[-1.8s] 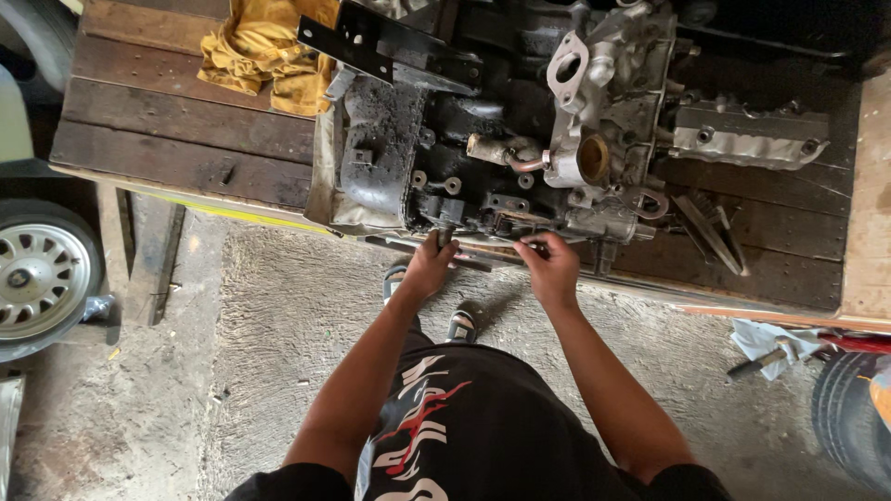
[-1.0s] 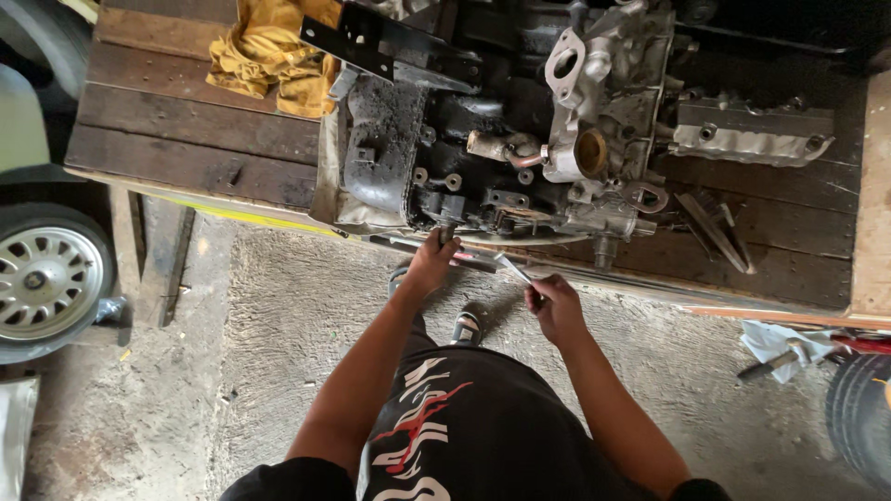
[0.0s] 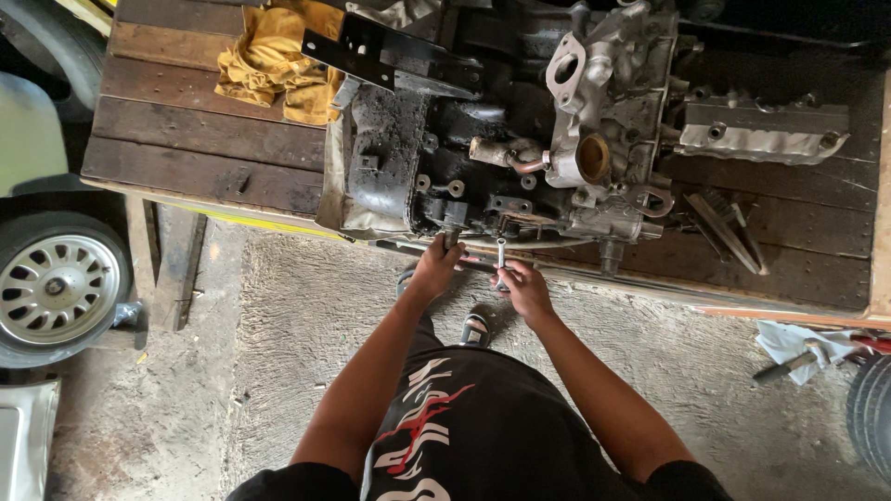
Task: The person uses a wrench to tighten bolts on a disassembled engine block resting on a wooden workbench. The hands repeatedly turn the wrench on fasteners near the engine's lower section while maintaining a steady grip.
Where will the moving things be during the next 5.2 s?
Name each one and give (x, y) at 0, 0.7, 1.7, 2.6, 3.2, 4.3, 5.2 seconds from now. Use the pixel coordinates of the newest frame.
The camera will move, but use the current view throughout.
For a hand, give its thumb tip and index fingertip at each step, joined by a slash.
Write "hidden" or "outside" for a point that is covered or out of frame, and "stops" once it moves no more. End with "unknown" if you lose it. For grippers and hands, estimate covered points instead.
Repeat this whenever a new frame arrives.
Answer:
small silver wrench: (501, 263) (522, 253) (525, 248) (522, 269) (520, 284) (519, 249) (527, 253)
right hand: (500, 271)/(496, 268) (518, 252)/(521, 247) (516, 250)/(520, 247) (546, 270)/(543, 272) (515, 293)/(509, 286) (515, 253)/(520, 247) (539, 261)/(539, 255)

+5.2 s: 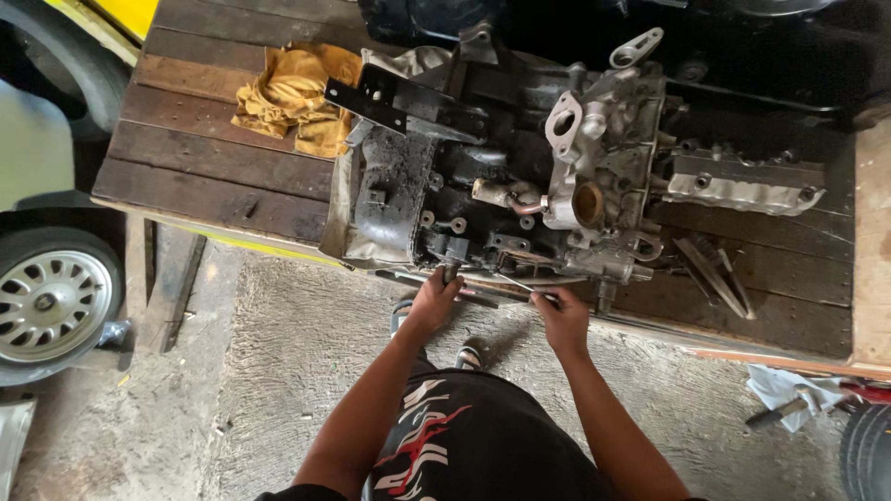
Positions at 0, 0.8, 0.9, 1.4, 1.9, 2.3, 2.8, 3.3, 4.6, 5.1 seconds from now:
small silver wrench: (523, 287) (513, 283) (520, 283) (523, 295) (514, 294) (500, 291) (511, 288) (526, 280) stops
right hand: (534, 295)/(535, 289) (513, 290)/(513, 280) (521, 289)/(519, 281) (535, 322)/(534, 302) (510, 305)/(510, 302) (500, 301)/(500, 300) (503, 289)/(506, 290) (520, 280)/(526, 275) (519, 292)/(521, 282) (518, 288)/(519, 280)

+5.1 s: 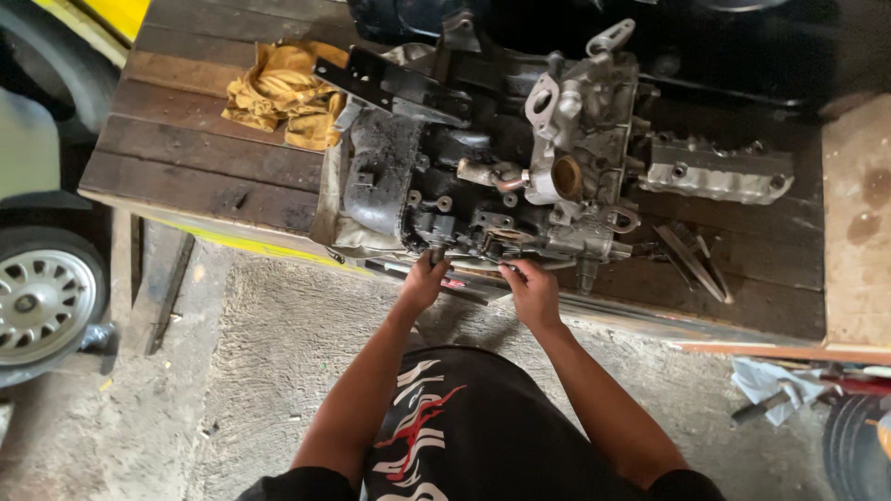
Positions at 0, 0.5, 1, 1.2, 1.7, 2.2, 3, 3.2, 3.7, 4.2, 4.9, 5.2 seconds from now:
small silver wrench: (505, 264) (513, 277) (490, 252) (523, 278) (507, 295) (501, 280) (512, 277) (523, 274) (529, 275) (521, 272) (480, 296) (515, 291)
left hand: (447, 260)/(440, 258) (454, 264)/(448, 262) (459, 266)/(455, 263) stops
right hand: (502, 268)/(503, 261) (510, 281)/(518, 274) (478, 253)/(490, 251) (518, 278)/(524, 278) (510, 306)/(505, 302) (501, 289)/(502, 284) (506, 278)/(510, 281) (513, 274)/(524, 271) (531, 280)/(539, 280) (512, 267)/(513, 266) (475, 303)/(481, 300) (533, 299)/(539, 301)

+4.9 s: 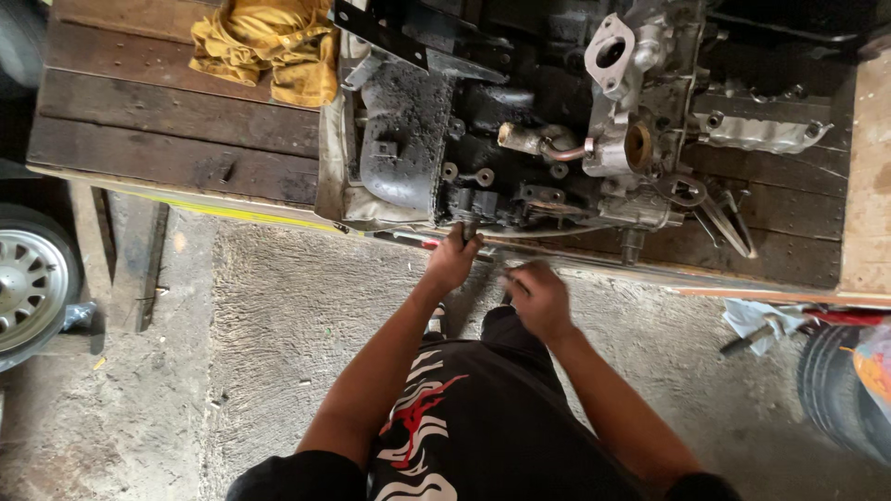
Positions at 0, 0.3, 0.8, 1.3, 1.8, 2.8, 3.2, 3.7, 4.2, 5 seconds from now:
small silver wrench: (507, 274) (536, 263) (518, 282) (526, 250) (531, 248) (557, 241) (528, 254) (547, 258) (515, 255) (514, 243)
right hand: (502, 282)/(508, 278) (556, 270)/(561, 272) (523, 295)/(517, 286) (527, 257)/(531, 260) (528, 248)/(534, 247) (551, 242)/(558, 238) (522, 257)/(528, 256) (546, 279)/(552, 268) (517, 265)/(511, 261) (512, 246)/(515, 240)

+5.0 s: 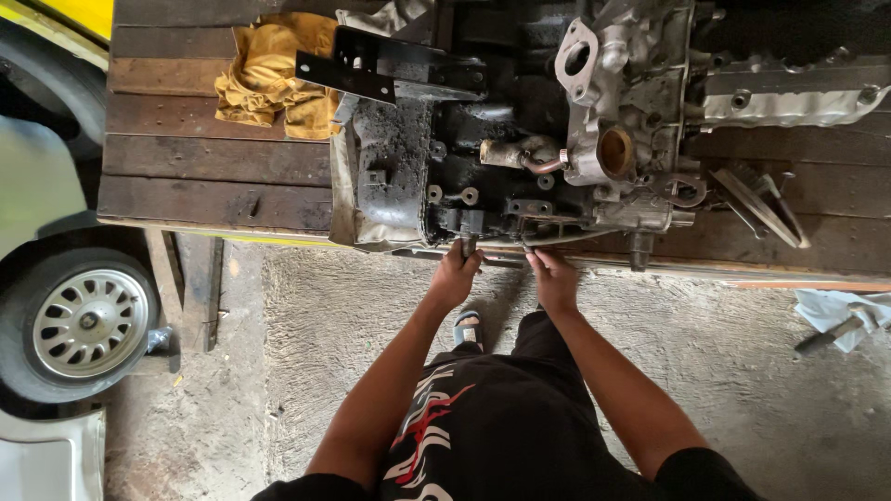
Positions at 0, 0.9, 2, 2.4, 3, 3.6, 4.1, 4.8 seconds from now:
small silver wrench: (530, 252) (552, 253) (554, 270) (552, 273) (521, 259) (528, 248) (554, 254) (506, 256)
right hand: (528, 256)/(533, 249) (546, 257)/(552, 250) (551, 278)/(549, 275) (555, 293)/(554, 276) (523, 264)/(523, 258) (527, 251)/(530, 245) (541, 254)/(546, 247) (499, 261)/(506, 260)

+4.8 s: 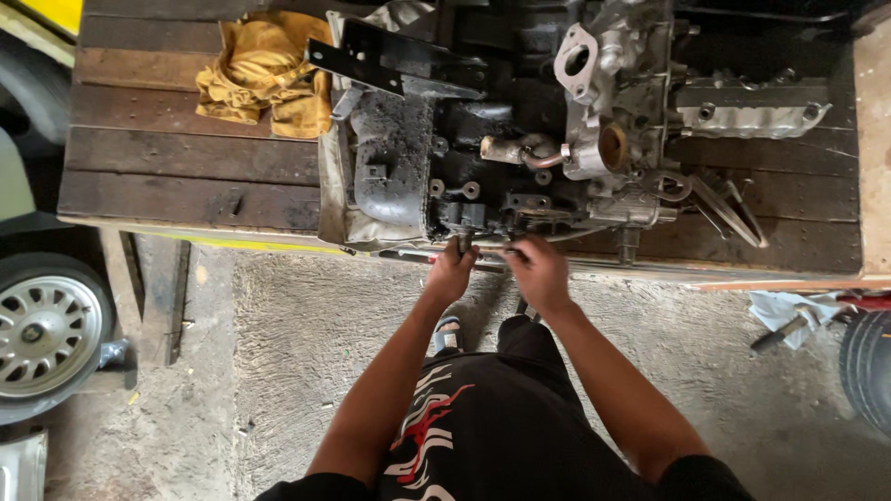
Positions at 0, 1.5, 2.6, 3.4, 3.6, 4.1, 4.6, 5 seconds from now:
small silver wrench: (510, 248) (517, 254) (520, 238) (525, 283) (526, 276) (516, 255) (558, 248) (522, 243)
right hand: (503, 253)/(509, 252) (519, 262)/(519, 256) (509, 237)/(513, 236) (533, 301)/(525, 291) (522, 290)/(520, 290) (517, 264)/(516, 260) (548, 250)/(555, 248) (509, 241)/(517, 242)

